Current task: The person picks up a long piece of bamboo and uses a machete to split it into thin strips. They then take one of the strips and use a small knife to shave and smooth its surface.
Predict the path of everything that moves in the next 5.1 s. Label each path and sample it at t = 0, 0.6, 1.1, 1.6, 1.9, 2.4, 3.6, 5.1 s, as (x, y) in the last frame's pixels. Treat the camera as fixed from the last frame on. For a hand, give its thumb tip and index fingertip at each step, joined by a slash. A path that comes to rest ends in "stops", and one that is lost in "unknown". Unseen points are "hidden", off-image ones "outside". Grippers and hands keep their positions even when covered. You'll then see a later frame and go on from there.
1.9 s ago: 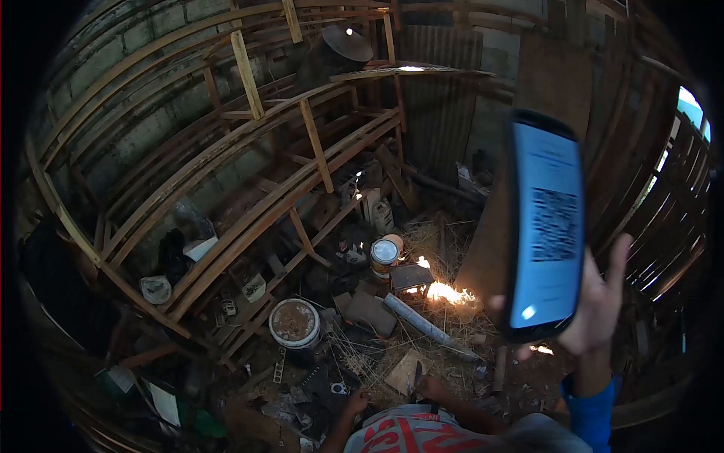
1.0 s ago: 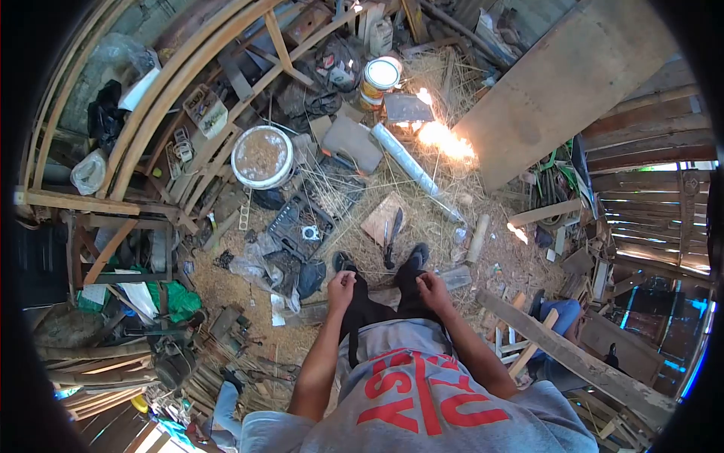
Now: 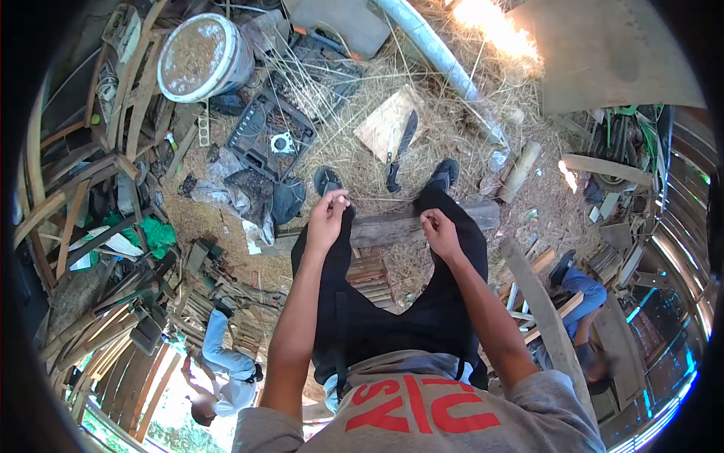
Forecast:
thick pale bamboo pole: (443, 62) (443, 62) (443, 62) (443, 62) (443, 62) (449, 69) (509, 113) (485, 96)
left hand: (343, 197)/(347, 192) (347, 207)/(354, 202) (343, 215)/(348, 209) (389, 122)/(390, 116) (396, 111)/(398, 104) (406, 112)/(406, 105) (416, 119)/(417, 113) (430, 101)/(428, 95)
right hand: (423, 218)/(424, 219) (410, 251)/(409, 248) (411, 227)/(415, 221) (454, 145)/(455, 133) (464, 101)/(474, 90) (457, 105)/(478, 92) (488, 131)/(503, 125) (458, 113)/(458, 109)

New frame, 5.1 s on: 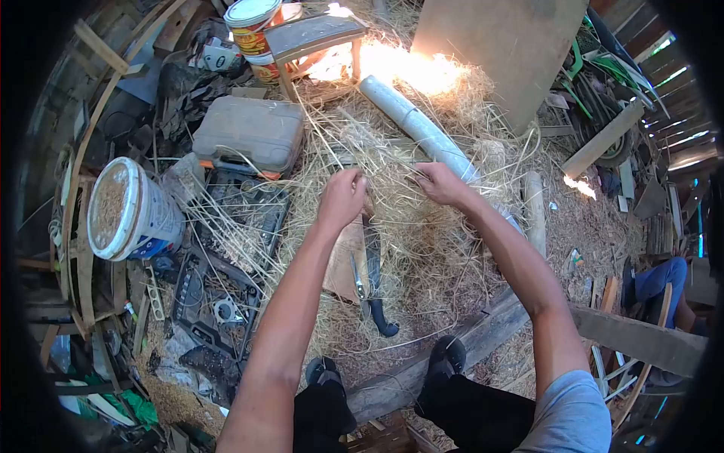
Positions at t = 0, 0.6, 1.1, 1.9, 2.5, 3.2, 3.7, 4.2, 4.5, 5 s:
flat bamboo strip: hidden hidden hidden hidden hidden hidden (359, 144) (353, 151) (364, 119) (369, 119)
narrow pale bamboo strip: (396, 168) (381, 138) (421, 225) hidden hidden hidden (431, 226) stops
bunch of bamboo slats: (372, 151) (372, 151) (372, 151) (372, 151) (374, 142) (365, 155) (378, 186) (368, 181) stops
left hand: (363, 178)/(359, 174) (367, 144)/(369, 149) (355, 228)/(349, 225) (350, 227)/(336, 214) (352, 229)/(337, 214) (353, 229)/(337, 214) (356, 233)/(337, 216) (356, 234)/(338, 216) (357, 236)/(337, 216) (346, 224)/(339, 222)
right hand: (413, 179)/(411, 175) (418, 217)/(418, 198) (483, 256)/(486, 255) (395, 162)/(385, 142) (397, 168)/(393, 159) (397, 152)/(392, 141) (393, 173)/(385, 161) (392, 150)/(389, 144) (390, 134)/(388, 129) (373, 111)/(363, 122)

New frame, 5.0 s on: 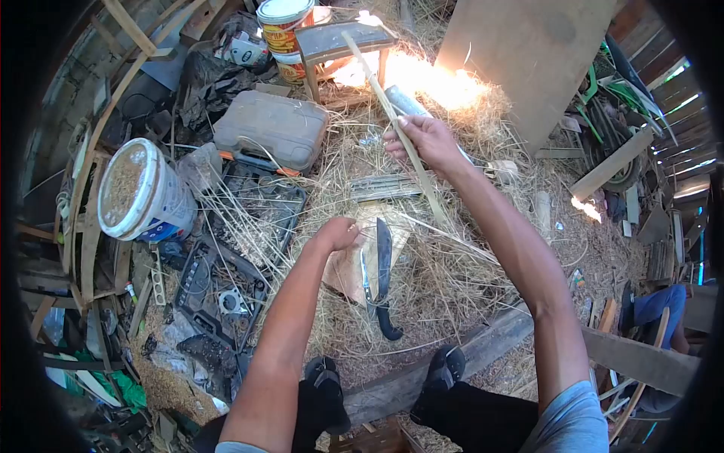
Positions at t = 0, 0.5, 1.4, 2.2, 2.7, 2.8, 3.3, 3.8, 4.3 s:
black-handled machete: (384, 279) (384, 279) (384, 279) (383, 273) (390, 276) (395, 271) (375, 265) (416, 265) (442, 253)
small knife: (366, 285) (366, 285) (366, 285) (366, 285) (366, 285) (366, 285) (363, 275) (381, 284) (400, 293)
flat bamboo strip: (397, 127) (362, 222) (206, 383) (258, 322) (314, 272) (315, 268) (315, 272) (327, 263) (324, 262)
left hand: (361, 227)/(354, 225) (358, 295)/(372, 264) (133, 371)/(133, 354) (219, 291)/(225, 284) (318, 277)/(319, 275) (320, 282)/(321, 279) (325, 294)/(326, 296) (331, 287)/(331, 278) (329, 270)/(331, 259)
right hand: (402, 120)/(391, 130) (360, 172)/(364, 190) (284, 304)/(320, 298) (373, 322)/(390, 300) (382, 313)/(395, 312) (386, 307)/(397, 305) (369, 308)/(387, 300) (409, 306)/(421, 304) (437, 294)/(443, 287)

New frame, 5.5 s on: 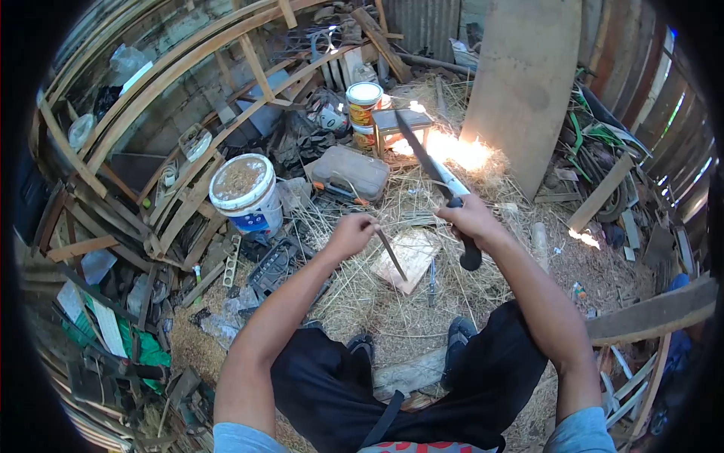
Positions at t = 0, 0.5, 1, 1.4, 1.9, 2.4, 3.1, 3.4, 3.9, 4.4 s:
black-handled machete: (439, 179) (454, 147) (458, 140) (454, 140) (466, 133) (479, 138) (402, 155) (413, 145) (415, 151) (417, 142)
flat bamboo strip: (385, 243) (384, 180) (386, 177) (388, 178) (404, 179) (419, 188) (390, 223) (362, 205) (362, 206) (385, 214)
left hand: (378, 226)/(377, 224) (299, 191)/(313, 186) (292, 196)/(309, 190) (291, 197)/(311, 193) (316, 222)/(323, 200) (343, 263)/(361, 239) (389, 231)/(393, 225) (366, 226)/(363, 224) (361, 226)/(357, 226) (370, 237)/(369, 228)
right hand: (437, 209)/(446, 218) (442, 174)/(455, 172) (444, 168)/(453, 163) (444, 162)/(457, 160) (454, 161)/(463, 155) (453, 159)/(474, 149) (392, 202)/(401, 191) (396, 191)/(404, 179) (391, 188)/(397, 176) (397, 193)/(401, 189)

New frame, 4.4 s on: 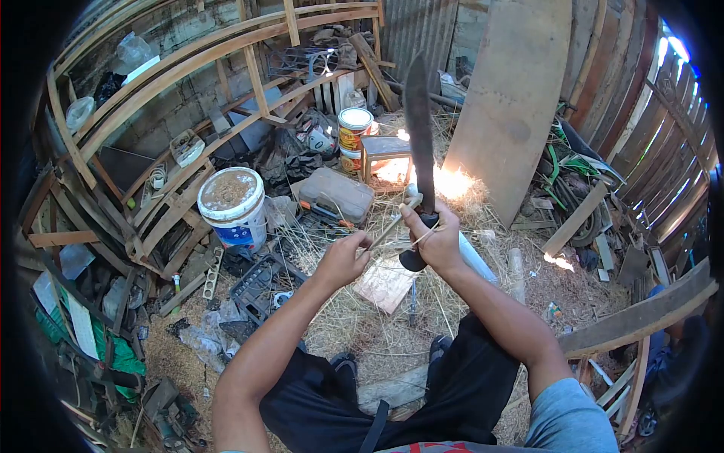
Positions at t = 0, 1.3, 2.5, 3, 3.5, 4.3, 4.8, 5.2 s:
black-handled machete: (424, 168) (411, 242) (421, 234) (421, 212) (398, 246) (377, 266) stops
flat bamboo strip: (388, 231) (360, 251) (367, 261) (372, 252) (386, 270) (375, 284) stops
left hand: (369, 252)/(369, 244) (361, 243)/(360, 237) (367, 244)/(362, 241) (370, 238)/(369, 232) (386, 276)/(386, 272) (381, 288)/(380, 282) (379, 291)/(373, 289) (380, 292)/(373, 288)
right hand: (404, 211)/(407, 208) (426, 249)/(428, 230) (414, 231)/(412, 233) (417, 220)/(417, 233) (400, 267)/(399, 256) (383, 293)/(387, 273) (381, 296)/(383, 275) (382, 296)/(381, 276)

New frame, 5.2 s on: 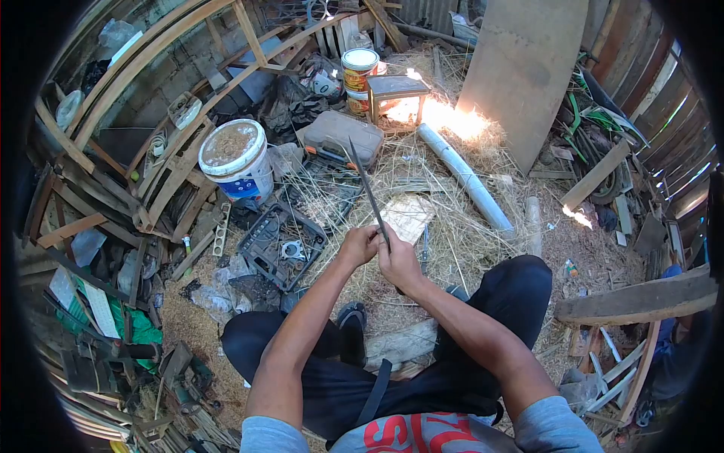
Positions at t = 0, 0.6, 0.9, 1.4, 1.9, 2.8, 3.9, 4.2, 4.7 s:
black-handled machete: (377, 212) (360, 221) (361, 221) (383, 206) (399, 202) (402, 175) (404, 152) (410, 175) (405, 174)
flat bamboo strip: (377, 234) (368, 244) (369, 244) (384, 226) (398, 215) (400, 190) (401, 170) (405, 194) (401, 199)
left hand: (384, 239)/(378, 235) (372, 247)/(374, 241) (373, 246)/(373, 244) (389, 235)/(383, 228) (397, 223)/(395, 220) (401, 197)/(401, 193) (400, 175)/(397, 175) (405, 195)/(403, 192) (379, 210)/(377, 205)
right hand: (384, 244)/(383, 222) (375, 257)/(378, 231) (377, 256)/(378, 232) (392, 238)/(391, 217) (401, 227)/(401, 208) (405, 201)/(402, 183) (405, 178)/(403, 159) (412, 195)/(409, 184) (407, 194)/(408, 183)

